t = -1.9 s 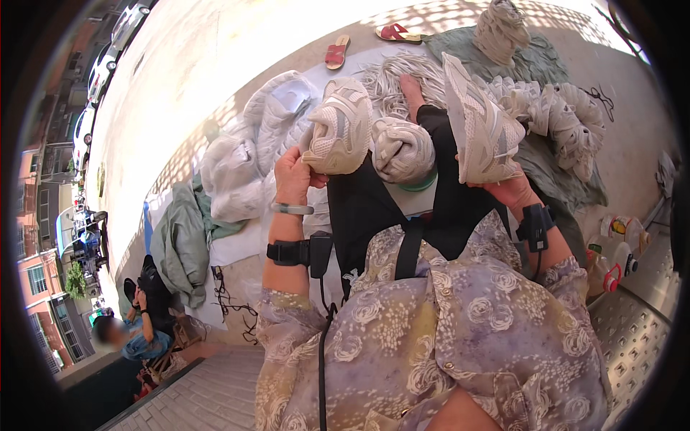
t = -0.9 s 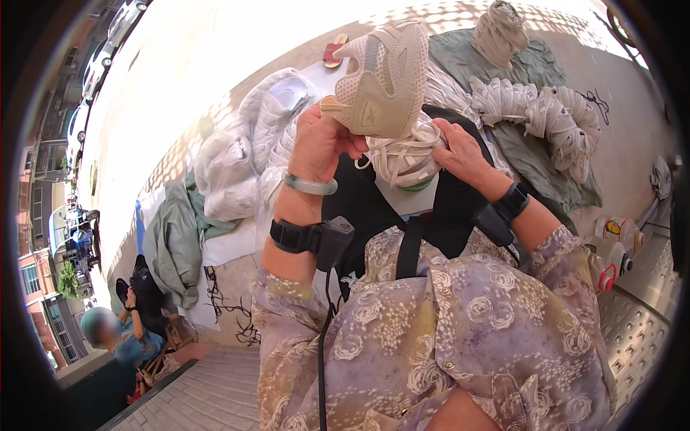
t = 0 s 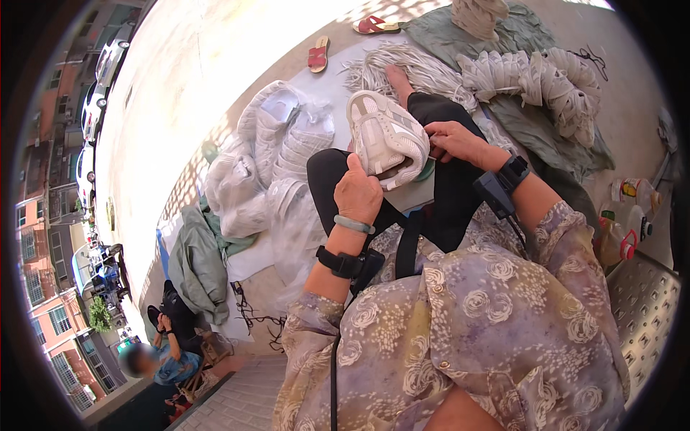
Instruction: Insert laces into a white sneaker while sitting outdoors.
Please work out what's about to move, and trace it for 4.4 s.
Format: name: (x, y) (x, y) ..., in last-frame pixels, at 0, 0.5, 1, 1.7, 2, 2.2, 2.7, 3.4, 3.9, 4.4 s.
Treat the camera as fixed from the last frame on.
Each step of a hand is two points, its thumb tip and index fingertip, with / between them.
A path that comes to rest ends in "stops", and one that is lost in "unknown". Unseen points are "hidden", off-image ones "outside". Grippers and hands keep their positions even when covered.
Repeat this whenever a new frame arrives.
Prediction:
white sneaker upper: (386, 138) (386, 146) (391, 146) (391, 161) (395, 176) (415, 157) (395, 176) (403, 161) (400, 151) (385, 148)
flat white shoelace: hidden hidden hidden hidden (453, 103) (473, 99) (463, 94) (480, 122) (486, 52) outside
left hand: (365, 176)/(356, 160) (377, 183)/(365, 167) (386, 187)/(374, 173) (398, 215)/(376, 194) (395, 222)/(377, 203) (414, 206)/(400, 189) (399, 218)/(380, 202) (410, 208)/(393, 188) (403, 188)/(388, 171) (423, 136)/(406, 109)
right hand: (426, 142)/(418, 133) (413, 150)/(419, 146) (420, 171)/(426, 147) (475, 112)/(471, 109) (460, 115)/(453, 112) (476, 107)/(472, 106) (472, 100)/(466, 96) (482, 121)/(485, 128) (538, 33)/(543, 46) unknown

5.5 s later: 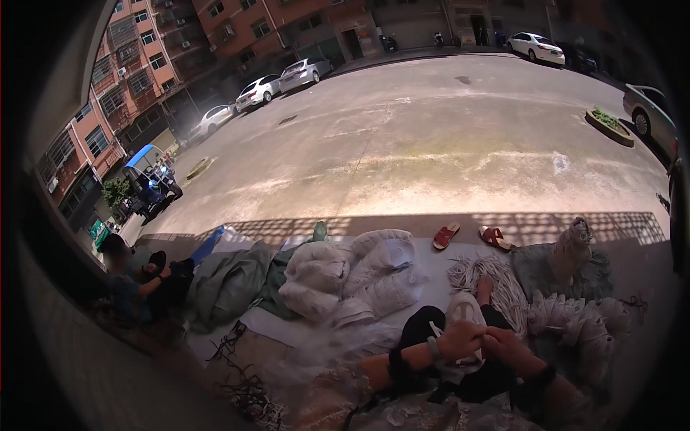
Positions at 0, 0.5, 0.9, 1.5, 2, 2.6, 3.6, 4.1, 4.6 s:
white sneaker upper: (466, 321) (466, 321) (466, 321) (466, 321) (471, 333) stops
flat white shoelace: (481, 336) (507, 333) (488, 334) (476, 350) (473, 324) (473, 326) stops
left hand: (483, 343)/(481, 338) (455, 351)/(454, 348) (477, 351)/(477, 349) (472, 352)/(473, 351) (463, 333)/(462, 328) (467, 338)/(463, 325) (465, 340)/(464, 325) (458, 338)/(460, 325) (460, 333)/(459, 326)
right hand: (489, 338)/(485, 335) (536, 320)/(538, 324) (496, 333)/(494, 326) (478, 352)/(475, 351) (482, 327)/(483, 328) (479, 333)/(483, 333) (480, 335)/(482, 334) (472, 333)/(474, 332) (480, 330)/(481, 328)

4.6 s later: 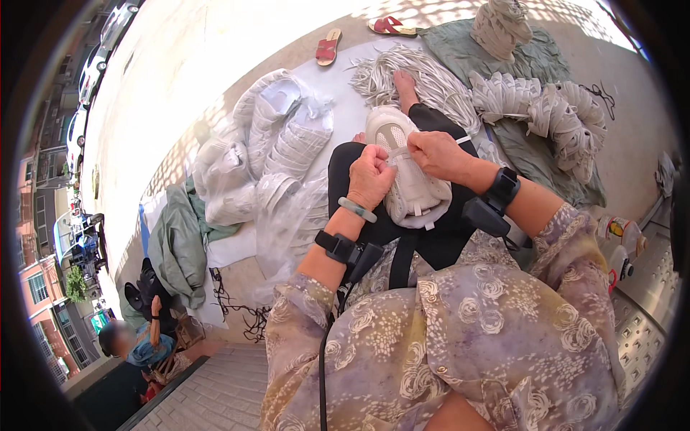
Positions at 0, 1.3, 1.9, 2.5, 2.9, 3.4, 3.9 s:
flat white shoelace: (398, 155) (394, 158) (369, 166) (401, 156) (396, 160) (363, 155) (370, 162)
left hand: (391, 167)/(385, 159) (362, 168)/(355, 169) (292, 211)/(288, 206) (326, 172)/(328, 171) (166, 218)/(166, 216) (135, 211)/(134, 209) (136, 238)/(134, 234)
right hand: (416, 155)/(416, 151) (417, 165)/(420, 142) (419, 161)/(423, 142) (483, 147)/(482, 143) (597, 108)/(595, 101) (497, 136)/(494, 129) (433, 145)/(427, 140)

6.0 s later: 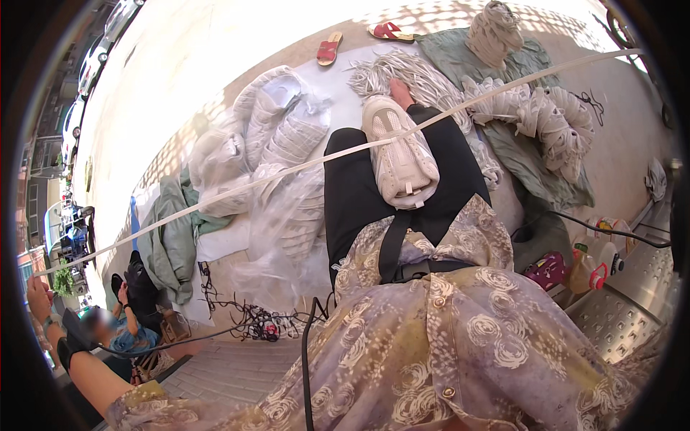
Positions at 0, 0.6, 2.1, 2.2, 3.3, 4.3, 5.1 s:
flat white shoelace: (397, 136) (393, 139) (400, 127) (400, 128) (381, 143) (381, 136) (376, 137)
left hand: (36, 279)/(43, 281) (175, 254)/(177, 262) (400, 162)/(398, 155) (400, 162)/(399, 155) (332, 152)/(336, 150) (375, 137)/(375, 141) (404, 168)/(383, 138)

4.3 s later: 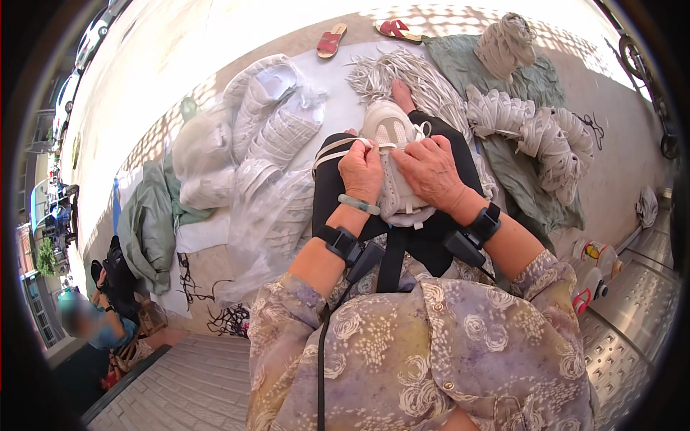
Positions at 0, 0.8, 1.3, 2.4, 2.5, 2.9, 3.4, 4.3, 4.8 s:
flat white shoelace: (382, 145) (377, 147) (373, 148) (373, 146) (374, 146) (380, 148) (379, 149) (388, 151) (398, 157)
left hand: (374, 146)/(374, 149) (403, 183)/(384, 148) (385, 167)/(373, 163) (376, 169)/(379, 147) (377, 168)/(379, 146) (379, 166)/(383, 153) (373, 163)/(381, 159) (374, 162)/(379, 151) (375, 160)/(380, 146)
right hand: (408, 168)/(398, 154) (407, 162)/(397, 151) (394, 164)/(393, 154) (396, 162)/(396, 145) (395, 161)/(395, 143) (396, 158)/(398, 141) (392, 157)/(392, 155) (402, 171)/(409, 170) (421, 186)/(427, 185)

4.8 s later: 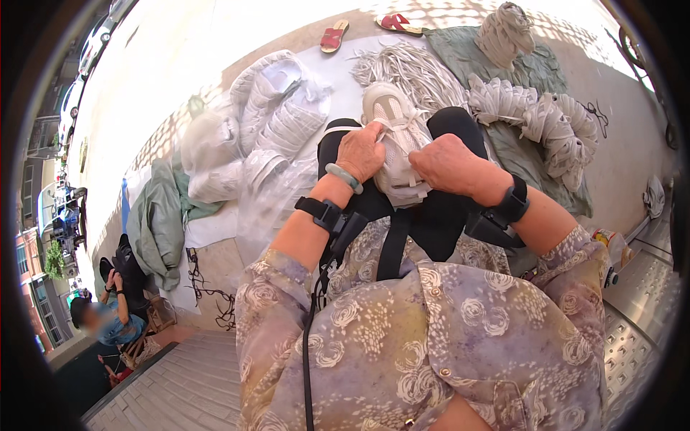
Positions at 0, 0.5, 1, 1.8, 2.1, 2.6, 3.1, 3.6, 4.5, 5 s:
flat white shoelace: (399, 138) (443, 160) (416, 145) (404, 139) (402, 138) (423, 149) (418, 158) (423, 155) (426, 111) (432, 111)
left hand: (377, 142)/(381, 129) (383, 145)/(380, 129) (365, 113)/(354, 107) (376, 123)/(374, 124) (373, 112)/(379, 115) (379, 137)/(380, 132) (374, 137)/(372, 128) (381, 145)/(373, 128) (408, 134)/(369, 87) (408, 133)/(379, 88)
right hand: (423, 165)/(429, 164) (578, 261)/(581, 262) (488, 170)/(482, 176) (429, 159)/(430, 152) (434, 160)/(434, 160) (507, 192)/(507, 189) (478, 203)/(482, 221) (507, 210)/(515, 211) (421, 140)/(419, 124) (424, 135)/(418, 129)

